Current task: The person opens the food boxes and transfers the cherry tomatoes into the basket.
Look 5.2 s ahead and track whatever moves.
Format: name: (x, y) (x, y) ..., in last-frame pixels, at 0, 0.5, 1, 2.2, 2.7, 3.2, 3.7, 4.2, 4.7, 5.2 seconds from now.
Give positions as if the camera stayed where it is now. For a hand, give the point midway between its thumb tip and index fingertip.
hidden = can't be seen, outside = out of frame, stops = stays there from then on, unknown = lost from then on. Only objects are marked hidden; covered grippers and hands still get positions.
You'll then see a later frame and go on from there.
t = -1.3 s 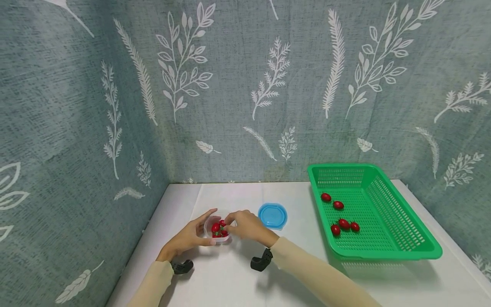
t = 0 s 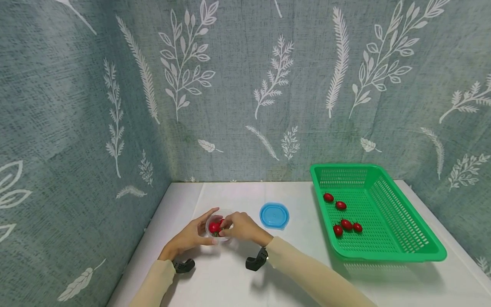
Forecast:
small red cherry tomato: (223, 228) (224, 228) (225, 226) (239, 214) (253, 206) (270, 200) (282, 196) (300, 193) (320, 190) (339, 189)
right hand: (215, 231) (216, 231) (216, 226) (230, 215) (244, 207) (260, 202) (272, 197) (289, 195) (308, 190) (327, 189)

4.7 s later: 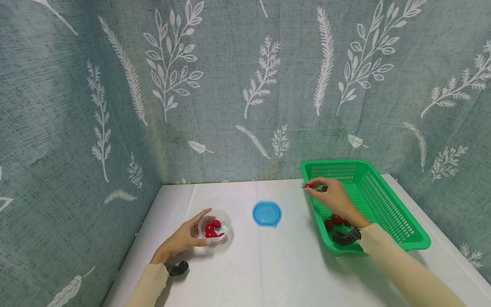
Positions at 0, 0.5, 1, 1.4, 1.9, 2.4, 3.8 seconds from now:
small red cherry tomato: (309, 186) (327, 185) (342, 185) (348, 188) (337, 198) stops
right hand: (299, 187) (317, 185) (331, 185) (337, 186) (339, 187) (323, 186) (265, 198)

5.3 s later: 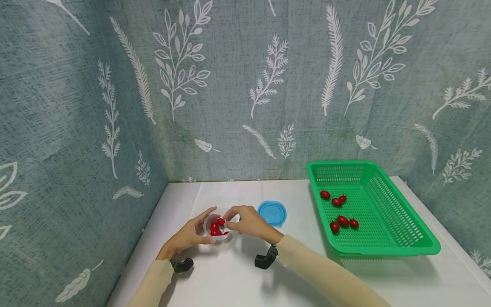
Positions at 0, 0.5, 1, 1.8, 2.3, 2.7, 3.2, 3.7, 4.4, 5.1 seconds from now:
large red cherry tomato: (216, 233) (216, 233) (216, 233) (217, 231) (217, 229) (220, 228) (229, 218) (240, 212) (262, 205) (288, 197)
right hand: (219, 222) (216, 227) (213, 230) (209, 232) (210, 231) (212, 228) (221, 219) (232, 215) (254, 207) (278, 198)

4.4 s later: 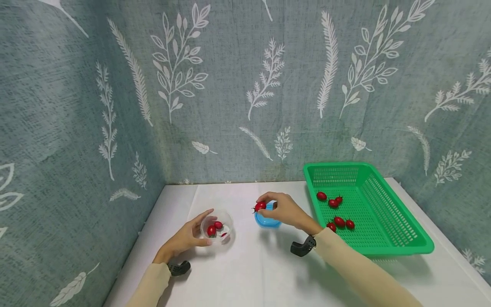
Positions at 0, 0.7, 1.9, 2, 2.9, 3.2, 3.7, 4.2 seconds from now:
large red cherry tomato: (260, 206) (285, 197) (323, 192) (327, 192) (349, 195) (343, 210) stops
right hand: (251, 208) (275, 199) (312, 193) (317, 193) (340, 195) (340, 196) (331, 191) (312, 191)

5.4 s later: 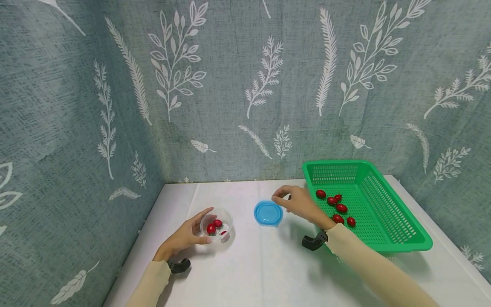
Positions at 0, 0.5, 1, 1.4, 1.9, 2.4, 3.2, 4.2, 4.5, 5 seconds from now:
red cherry tomato with green stem: (224, 234) (224, 234) (224, 234) (224, 234) hidden hidden hidden (218, 228) (221, 223) (233, 215)
right hand: (266, 199) (248, 207) (227, 212) (215, 222) (212, 227) (213, 233) (208, 233) (210, 229) (214, 224) (226, 217)

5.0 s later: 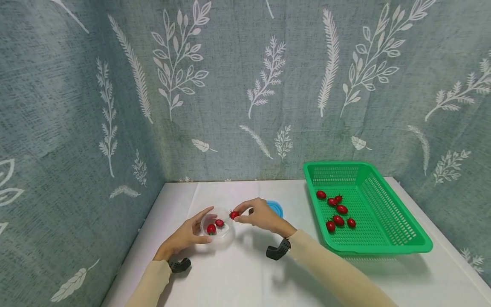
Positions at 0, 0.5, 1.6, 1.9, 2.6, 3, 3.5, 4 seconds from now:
red cherry tomato with green stem: (234, 215) (250, 210) (288, 201) (297, 197) (316, 196) (326, 196) (330, 199) (332, 220)
right hand: (227, 216) (243, 212) (280, 202) (289, 199) (308, 196) (317, 196) (322, 199) (322, 198)

